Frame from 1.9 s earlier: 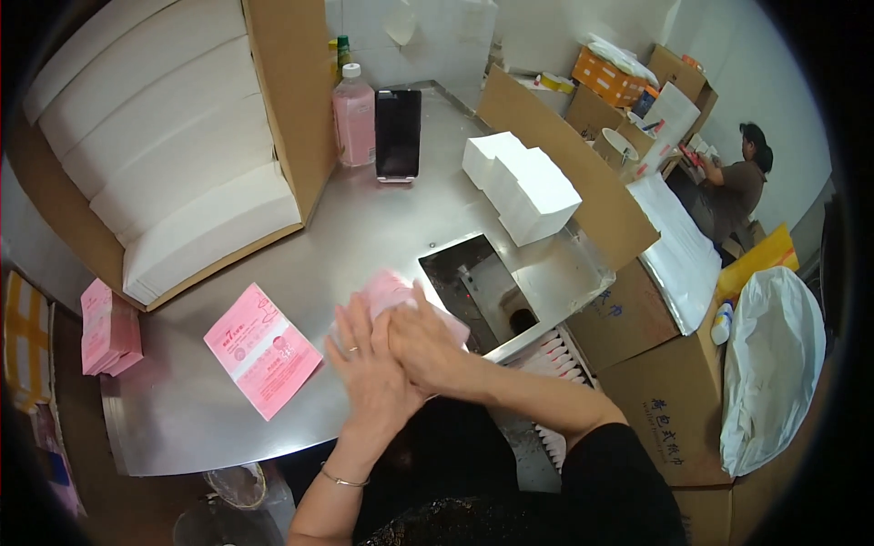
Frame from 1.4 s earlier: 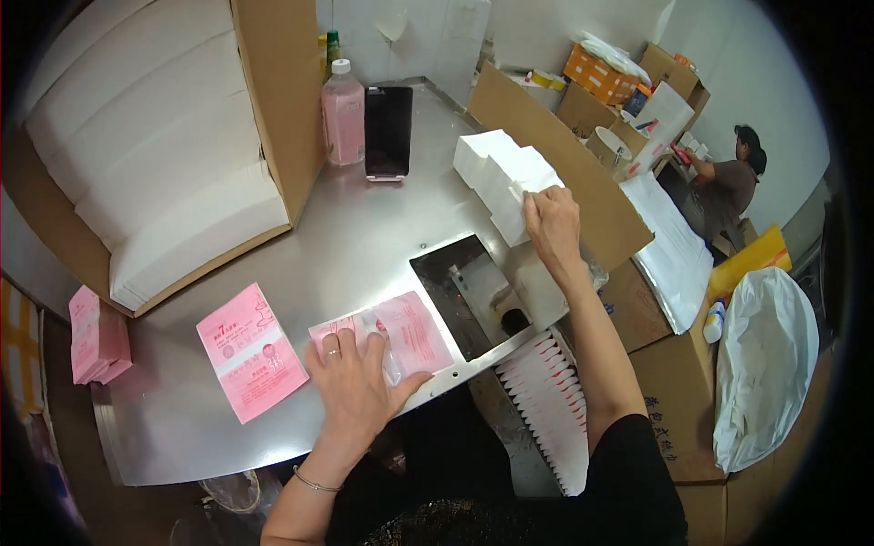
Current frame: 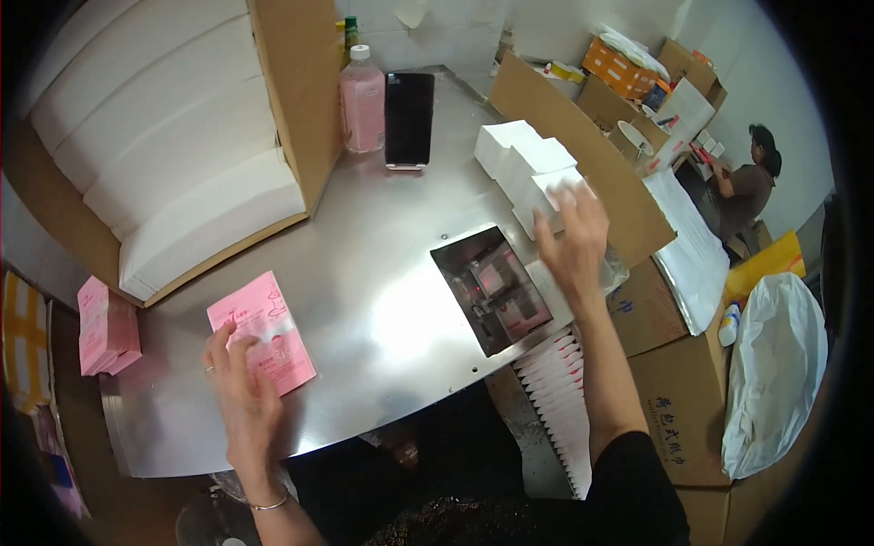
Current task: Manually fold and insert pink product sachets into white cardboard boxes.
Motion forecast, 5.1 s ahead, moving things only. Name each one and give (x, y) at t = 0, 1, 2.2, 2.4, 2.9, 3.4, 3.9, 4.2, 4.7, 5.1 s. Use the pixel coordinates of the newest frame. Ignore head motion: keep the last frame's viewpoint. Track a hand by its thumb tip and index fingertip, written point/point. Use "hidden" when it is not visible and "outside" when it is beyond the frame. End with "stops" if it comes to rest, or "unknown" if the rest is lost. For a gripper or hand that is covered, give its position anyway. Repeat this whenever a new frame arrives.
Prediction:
pink printed sachet: (262, 334) (427, 339) (425, 331) (416, 322) (470, 286) (514, 292) hidden hidden hidden hidden
pink printed sachet: hidden (264, 340) (264, 340) (264, 340) (264, 340) (256, 334) (409, 312) (409, 329) (434, 344) (415, 294)
single stack of white folded tissues: (550, 199) (567, 235) (565, 242) stops
small bunch of white tissues: hidden hidden (572, 227) (418, 367) hidden hidden hidden hidden hidden hidden
left hand: (267, 374)/(268, 355) (432, 373)/(426, 358) (430, 373)/(410, 342) (408, 381)/(397, 327) (377, 396)/(382, 387) (287, 373)/(284, 358) (429, 379)/(401, 326) (414, 363)/(402, 325) (429, 381)/(413, 345) (420, 383)/(421, 331)
right hand: (538, 226)/(546, 204) (566, 243)/(566, 218) (568, 243)/(567, 226) (447, 384)/(430, 361) (484, 295)/(484, 291) (563, 238)/(565, 229) (413, 353)/(406, 330) (553, 247)/(558, 230) (552, 259)/(554, 237) (427, 318)/(422, 302)

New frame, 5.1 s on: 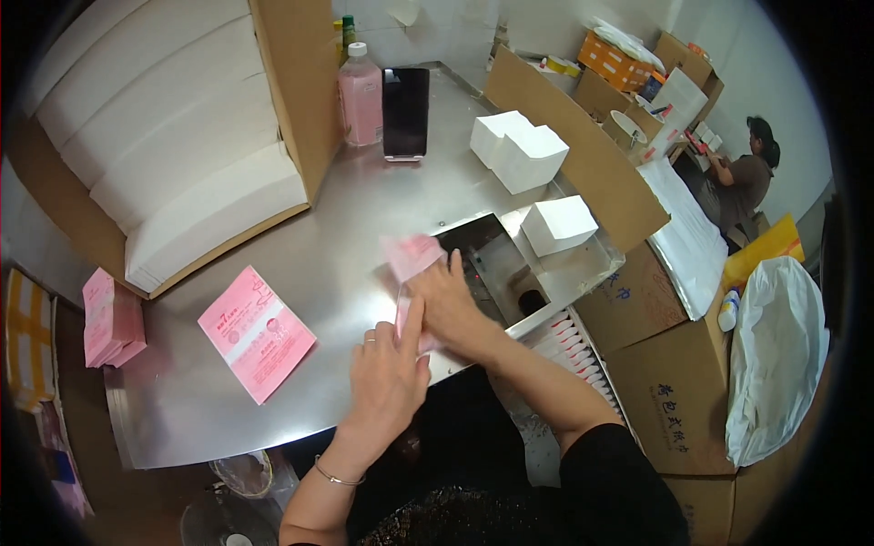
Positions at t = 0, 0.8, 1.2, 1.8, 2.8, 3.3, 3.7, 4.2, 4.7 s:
pink printed sachet: (414, 284) (513, 283) hidden hidden hidden hidden hidden hidden hidden
pink printed sachet: (257, 333) (341, 318) (406, 320) (388, 324) (472, 266) (510, 277) hidden hidden hidden
pink printed sachet: hidden (252, 334) (252, 334) (252, 334) (252, 334) (248, 334) (390, 330) (411, 322) (400, 325)
small bunch of white tissues: hidden (558, 220) (413, 351) hidden hidden hidden hidden hidden hidden
small bunch of white tissues: hidden hidden hidden hidden hidden hidden (550, 228) (413, 364) (391, 336)
left hand: (419, 368)/(420, 315) (363, 384)/(358, 353) (417, 377)/(401, 326) (397, 344)/(374, 313) (382, 390)/(379, 353) (246, 361)/(245, 349) (379, 362)/(384, 348) (414, 380)/(401, 331) (415, 363)/(390, 324)
right hand: (425, 306)/(421, 291) (560, 233)/(558, 218) (429, 374)/(418, 355) (549, 234)/(553, 235) (471, 277)/(473, 274) (547, 234)/(553, 236) (552, 237)/(552, 228) (425, 389)/(414, 372) (537, 252)/(543, 236)

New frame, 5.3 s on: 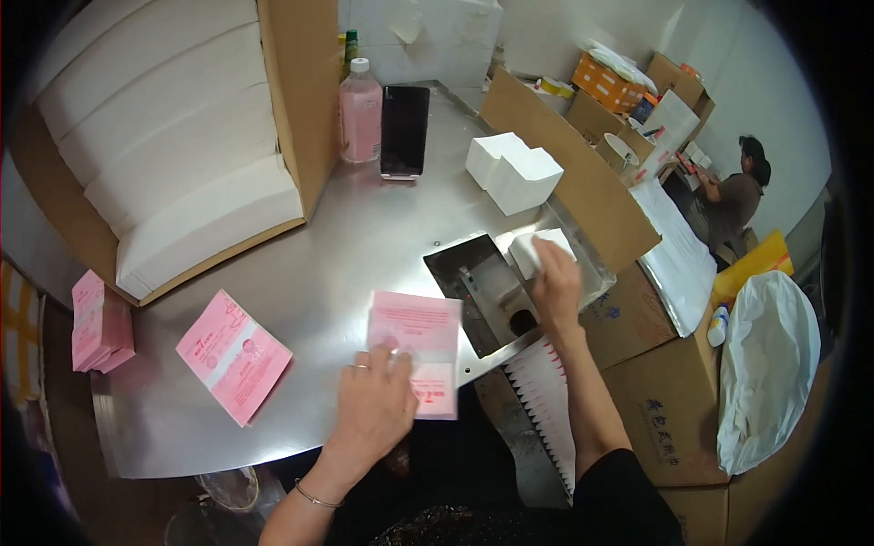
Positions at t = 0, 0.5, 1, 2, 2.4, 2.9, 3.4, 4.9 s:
pink printed sachet: (414, 352) (422, 311) (495, 293) hidden hidden hidden hidden hidden
pink printed sachet: (234, 356) (234, 356) (234, 346) (388, 330) (374, 347) (384, 351) (412, 363) hidden
pink printed sachet: hidden hidden hidden (229, 360) (229, 360) (229, 360) (229, 360) (400, 336)
small bunch of white tissues: hidden hidden hidden hidden hidden (545, 242) (461, 293) hidden
left hand: (406, 382)/(395, 357) (380, 399)/(375, 351) (244, 381)/(238, 367) (400, 393)/(390, 354) (396, 380)/(372, 335) (412, 386)/(375, 351) (409, 401)/(403, 366) (403, 405)/(395, 363)
right hand: (532, 274)/(528, 251) (423, 312)/(419, 300) (529, 261)/(537, 256) (439, 363)/(420, 345) (413, 356)/(406, 340) (534, 259)/(539, 261) (479, 328)/(472, 305) (438, 380)/(423, 359)

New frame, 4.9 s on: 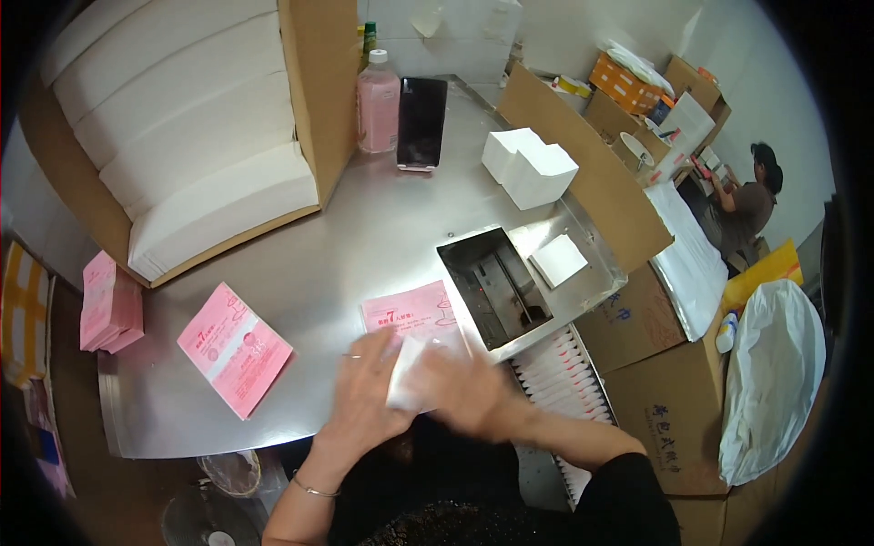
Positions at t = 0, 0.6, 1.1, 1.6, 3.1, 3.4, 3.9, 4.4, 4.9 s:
pink printed sachet: (412, 325) (397, 336) (401, 334) (392, 332) hidden hidden hidden hidden hidden
pink printed sachet: (235, 349) (235, 349) (235, 349) (235, 349) (236, 338) (235, 339) (352, 336) (402, 332) (397, 335)
single stack of white folded tissues: (557, 261) (557, 261) (546, 263) (401, 383) hidden hidden hidden hidden hidden
double stack of white folded tissues: (530, 167) (530, 167) (530, 167) (530, 167) (548, 224) (549, 223) (564, 224) stops
left hand: (412, 395)/(407, 352) (411, 364)/(394, 327) (411, 366)/(376, 338) (391, 388)/(381, 341) (243, 375)/(240, 359) (239, 377)/(239, 359) (359, 364)/(351, 352) (408, 384)/(387, 334) (417, 369)/(385, 331)
right hand: (448, 372)/(434, 349) (544, 269)/(563, 258) (539, 282)/(539, 270) (421, 396)/(400, 372) (537, 182)/(542, 196) (564, 205)/(567, 197) (571, 243)/(572, 234) (413, 363)/(399, 341) (562, 245)/(572, 235)

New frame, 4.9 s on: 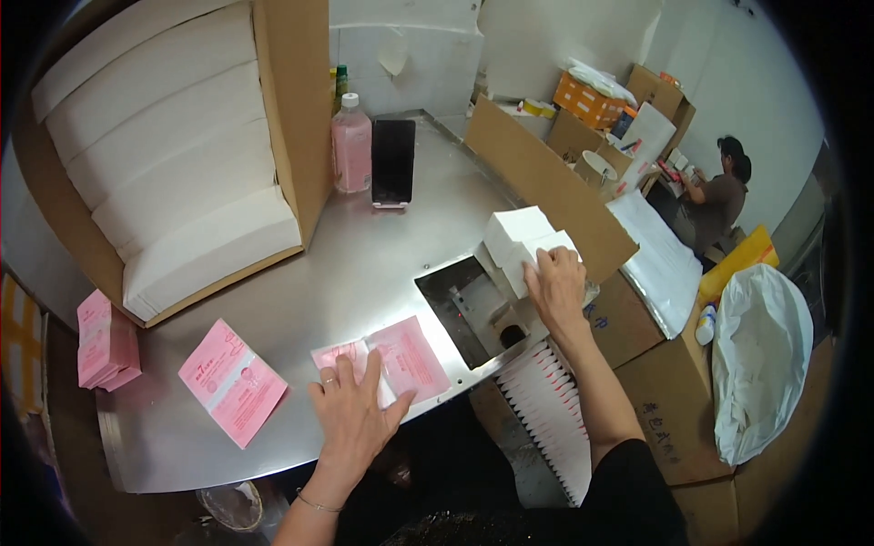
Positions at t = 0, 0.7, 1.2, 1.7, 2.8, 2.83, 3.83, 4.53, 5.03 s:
pink printed sachet: (382, 363) (403, 371) (453, 301) (492, 312) hidden hidden hidden hidden hidden
pink printed sachet: (234, 381) (234, 381) (234, 381) (231, 374) (383, 358) (384, 356) (428, 321) (491, 314) hidden
pink printed sachet: hidden hidden hidden hidden (228, 387) (228, 387) (228, 387) (218, 375) (396, 348)
small bunch of white tissues: hidden hidden hidden (553, 250) (377, 372) (378, 369) hidden hidden hidden
left hand: (404, 393)/(371, 360) (397, 409)/(385, 372) (367, 423)/(371, 391) (241, 409)/(235, 396) (397, 391)/(366, 358) (401, 390)/(369, 358) (373, 427)/(371, 384) (247, 417)/(240, 402) (415, 407)/(387, 357)
right hand: (532, 266)/(541, 255) (438, 380)/(425, 356) (457, 315)/(455, 311) (534, 270)/(540, 266) (532, 271)/(536, 261) (533, 269)/(537, 262) (433, 317)/(429, 306) (535, 269)/(535, 262) (396, 382)/(388, 360)

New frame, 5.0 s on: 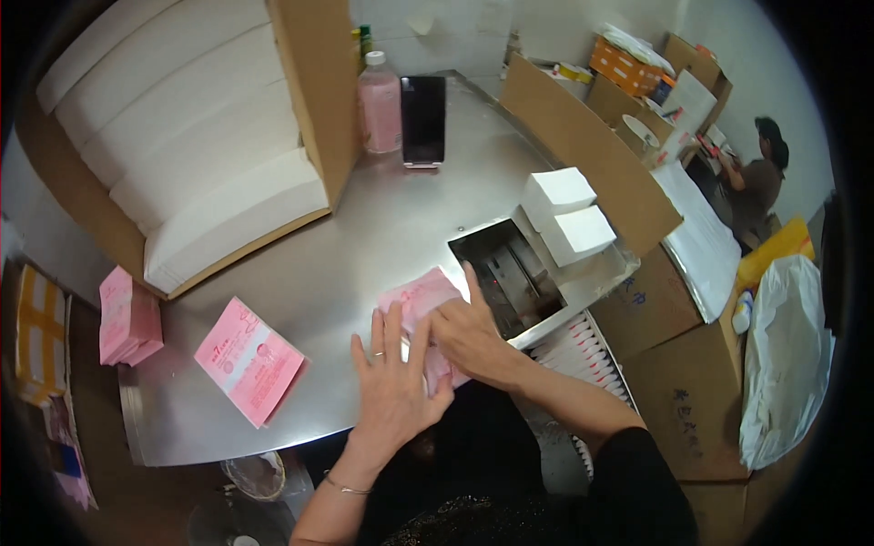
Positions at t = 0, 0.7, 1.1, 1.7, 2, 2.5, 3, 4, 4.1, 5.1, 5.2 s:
pink printed sachet: (423, 317) (405, 344) (395, 340) (406, 297) (483, 283) (523, 283) hidden hidden hidden hidden hidden
pink printed sachet: (250, 360) (250, 360) (250, 360) (250, 360) (250, 360) (245, 343) (425, 323) (421, 317) (418, 317) (482, 271) (489, 292)
left hand: (441, 380)/(414, 327) (412, 360)/(396, 331) (407, 364)/(377, 342) (424, 379)/(415, 320) (353, 393)/(360, 378) (259, 384)/(256, 362) (437, 374)/(415, 324) (437, 367)/(397, 337) (437, 367)/(397, 337) (376, 394)/(381, 379) (310, 387)/(312, 376)
right hand: (423, 353)/(415, 330) (566, 240)/(568, 241) (568, 243)/(569, 239) (417, 319)/(410, 298) (503, 298)/(500, 299) (569, 241)/(566, 233) (444, 347)/(434, 322) (564, 245)/(565, 244) (564, 246)/(565, 244) (498, 286)/(498, 288) (506, 279)/(510, 280)

